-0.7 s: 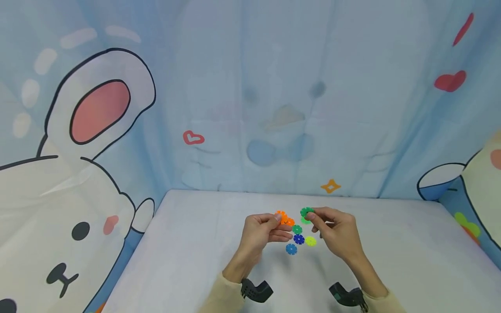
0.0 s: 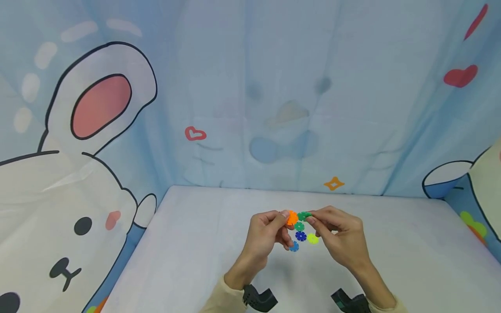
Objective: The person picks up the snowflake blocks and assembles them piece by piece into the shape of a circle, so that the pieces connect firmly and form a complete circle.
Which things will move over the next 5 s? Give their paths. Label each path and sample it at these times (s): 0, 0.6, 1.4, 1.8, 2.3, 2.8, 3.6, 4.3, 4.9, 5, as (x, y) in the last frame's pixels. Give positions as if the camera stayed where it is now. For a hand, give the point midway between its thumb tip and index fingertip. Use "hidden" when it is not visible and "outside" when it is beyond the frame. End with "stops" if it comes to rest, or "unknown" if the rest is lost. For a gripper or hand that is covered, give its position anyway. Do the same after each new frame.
orange snowflake block: (291, 218) (293, 224) (283, 215) (282, 212) (284, 214) (284, 213) (291, 218) (294, 219) (293, 240) (298, 245)
green snowflake block: (305, 216) (302, 223) (292, 213) (292, 212) (295, 214) (294, 213) (302, 218) (306, 217) (300, 231) (303, 234)
light blue snowflake block: (294, 246) (294, 246) (292, 245) (293, 246) (295, 250) (313, 213) (311, 215) (315, 214) (302, 222) (304, 223)
left hand: (303, 218) (306, 222) (297, 217) (297, 218) (298, 219) (297, 217) (305, 221) (311, 221) stops
right hand: (320, 217) (319, 220) (305, 241) (302, 246) (307, 248) (325, 211) (324, 212) (327, 212) (319, 216) (319, 217)

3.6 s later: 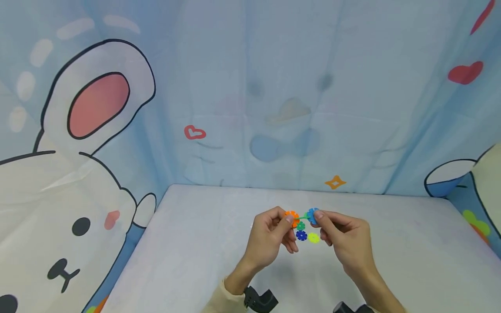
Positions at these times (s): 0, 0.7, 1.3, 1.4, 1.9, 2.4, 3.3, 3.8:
orange snowflake block: (292, 218) (295, 219) (294, 240) (299, 245) (299, 239) (301, 239) (305, 243) (307, 248)
green snowflake block: (303, 218) (307, 217) (301, 231) (304, 234) (299, 226) (299, 226) (302, 231) (304, 236)
light blue snowflake block: (312, 216) (317, 214) (303, 223) (305, 224) (295, 216) (294, 217) (299, 219) (303, 224)
yellow snowflake block: (314, 237) (314, 237) (314, 237) (314, 237) (314, 237) (313, 238) (314, 207) (314, 213)
right hand: (326, 212) (329, 212) (321, 216) (320, 217) (332, 220) (327, 238) (329, 207) (328, 211)

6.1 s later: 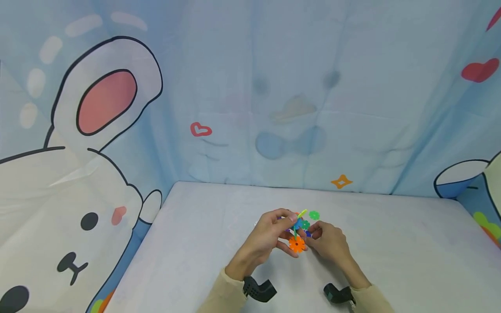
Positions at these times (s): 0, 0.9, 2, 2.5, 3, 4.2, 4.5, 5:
orange snowflake block: (297, 244) (297, 236) (299, 237) (302, 245) (299, 239) (300, 250) (307, 250) (310, 252)
green snowflake block: (296, 233) (297, 229) (299, 231) (302, 239) (292, 230) (296, 241) (301, 241) (303, 243)
light blue snowflake block: (297, 223) (299, 219) (302, 224) (293, 222) (285, 221) (291, 232) (294, 232) (296, 233)
yellow snowflake block: (302, 214) (309, 213) (310, 218) (307, 220) (286, 211) (292, 222) (294, 221) (296, 222)
dark blue snowflake block: (308, 233) (323, 204) (318, 212) (311, 211) (287, 201) (294, 212) stops
green snowflake block: (305, 224) (305, 224) (305, 224) (305, 224) (305, 224) (310, 231) (315, 219) (313, 204)
left hand: (312, 218) (313, 217) (317, 220) (318, 214) (301, 209) (305, 211) stops
right hand: (320, 234) (335, 204) (331, 211) (326, 208) (321, 219) (321, 232) (327, 218) (328, 203)

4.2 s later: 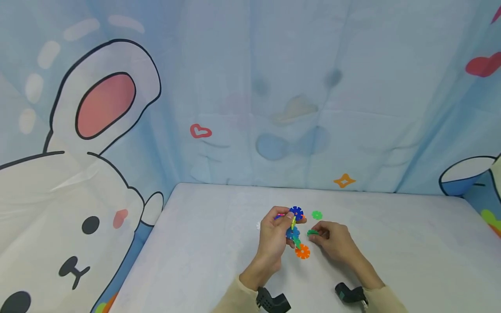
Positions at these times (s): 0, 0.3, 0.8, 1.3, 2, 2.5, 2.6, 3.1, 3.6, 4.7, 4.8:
orange snowflake block: (302, 251) (310, 251) (313, 254) (314, 252) (315, 243) (316, 233) (316, 233) (319, 229) (324, 232) (333, 259) (333, 259)
green snowflake block: (297, 243) (303, 242) (305, 245) (305, 244) (306, 237) (305, 231) (305, 232) (308, 229) (313, 230) (321, 252) (321, 252)
light blue snowflake block: (293, 233) (295, 233) (298, 234) (298, 234) (295, 230) (295, 230) (295, 230) (298, 229) (303, 229) (310, 245) (310, 246)
yellow snowflake block: (294, 223) (295, 222) (298, 223) (296, 223) (292, 221) (289, 221) (289, 221) (290, 222) (296, 222) (305, 233) (305, 234)
dark blue snowflake block: (296, 213) (297, 213) (299, 214) (295, 212) (288, 210) (282, 211) (283, 211) (282, 213) (288, 213) (304, 223) (305, 223)
green snowflake block: (312, 232) (316, 220) (314, 205) (308, 201) (310, 203) (308, 204) (309, 204) (309, 204) (308, 202) (307, 215) (307, 215)
left hand: (307, 212) (307, 212) (309, 214) (307, 213) (302, 210) (302, 210) (302, 210) (300, 211) (306, 210) (317, 219) (317, 220)
right hand: (323, 232) (330, 219) (330, 203) (323, 198) (326, 199) (323, 199) (324, 199) (324, 199) (323, 198) (319, 208) (319, 209)

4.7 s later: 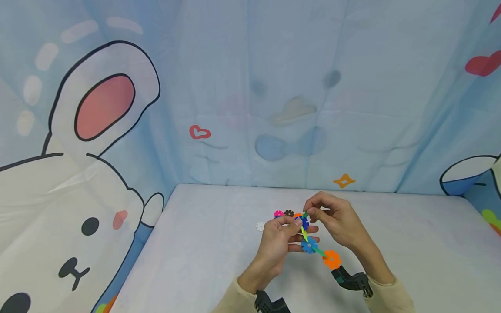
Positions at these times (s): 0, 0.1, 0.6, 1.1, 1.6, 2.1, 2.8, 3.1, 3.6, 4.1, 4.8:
orange snowflake block: (332, 260) (333, 260) (324, 266) (303, 232) (314, 234) (317, 239) (318, 258) (318, 259) (311, 253) (306, 248) (311, 252)
green snowflake block: (320, 252) (320, 252) (314, 257) (293, 229) (303, 231) (306, 236) (308, 251) (308, 251) (303, 247) stops
light blue snowflake block: (309, 245) (309, 246) (304, 249) (283, 226) (293, 229) (296, 232) (298, 243) (299, 244) (294, 239) stops
yellow snowflake block: (305, 234) (304, 235) (301, 237) (276, 216) (286, 221) (289, 223) (294, 232) (295, 232) (292, 230) (290, 230) (286, 228)
dark blue snowflake block: (304, 223) (304, 224) (303, 226) (273, 208) (280, 213) (285, 215) (294, 222) (295, 222) (293, 219) (293, 220) (285, 217)
green snowflake block: (305, 216) (305, 216) (303, 219) (273, 198) (279, 203) (284, 205) (297, 212) (298, 211) (297, 210) (296, 212) (285, 209)
purple snowflake block: hidden hidden hidden (287, 232) hidden hidden (306, 199) (303, 200) (303, 199) (303, 202) (290, 200)
left hand: (316, 219) (316, 220) (314, 221) (285, 203) (292, 206) (295, 209) (304, 213) (305, 213) (303, 211) (302, 211) (294, 209)
right hand: (319, 209) (318, 210) (316, 214) (309, 211) (296, 230) (304, 233) (323, 195) (320, 197) (319, 197) (319, 201) (315, 196)

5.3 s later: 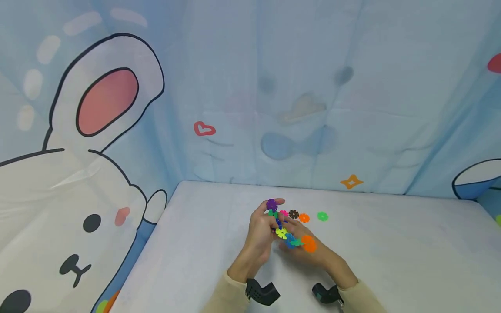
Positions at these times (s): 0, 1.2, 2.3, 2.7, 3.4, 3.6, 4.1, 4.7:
orange snowflake block: (308, 244) (326, 260) (318, 278) (316, 278) (307, 280) (300, 265) (309, 265) (308, 267)
green snowflake block: (297, 243) (314, 257) (307, 269) (305, 270) (296, 271) (289, 259) (297, 261) (295, 262)
light blue snowflake block: (290, 240) (302, 253) (295, 262) (294, 262) (285, 262) (281, 254) (286, 257) (284, 257)
yellow snowflake block: (281, 233) (295, 244) (291, 249) (290, 249) (282, 250) (274, 244) (279, 247) (278, 246)
dark blue snowflake block: (278, 223) (288, 233) (287, 238) (288, 238) (278, 238) (270, 234) stops
green snowflake block: (273, 214) (287, 223) (290, 228) (291, 227) (281, 228) (270, 223) (274, 226) (275, 226)
purple snowflake block: (272, 205) (291, 212) (295, 217) (297, 217) (286, 220) (275, 213) (277, 215) (279, 218)
pink snowflake block: hidden (317, 204) (307, 210) (307, 210) (294, 213) (280, 206) (285, 210) (287, 210)
dark blue snowflake block: (284, 220) (284, 220) (284, 220) (284, 220) (284, 220) (284, 220) (284, 220) (290, 231)
left hand: (294, 211) (300, 209) (306, 211) (306, 212) (294, 214) (286, 207) (286, 206) (291, 209)
right hand: (292, 228) (325, 204) (321, 208) (321, 208) (309, 209) (307, 203) unknown

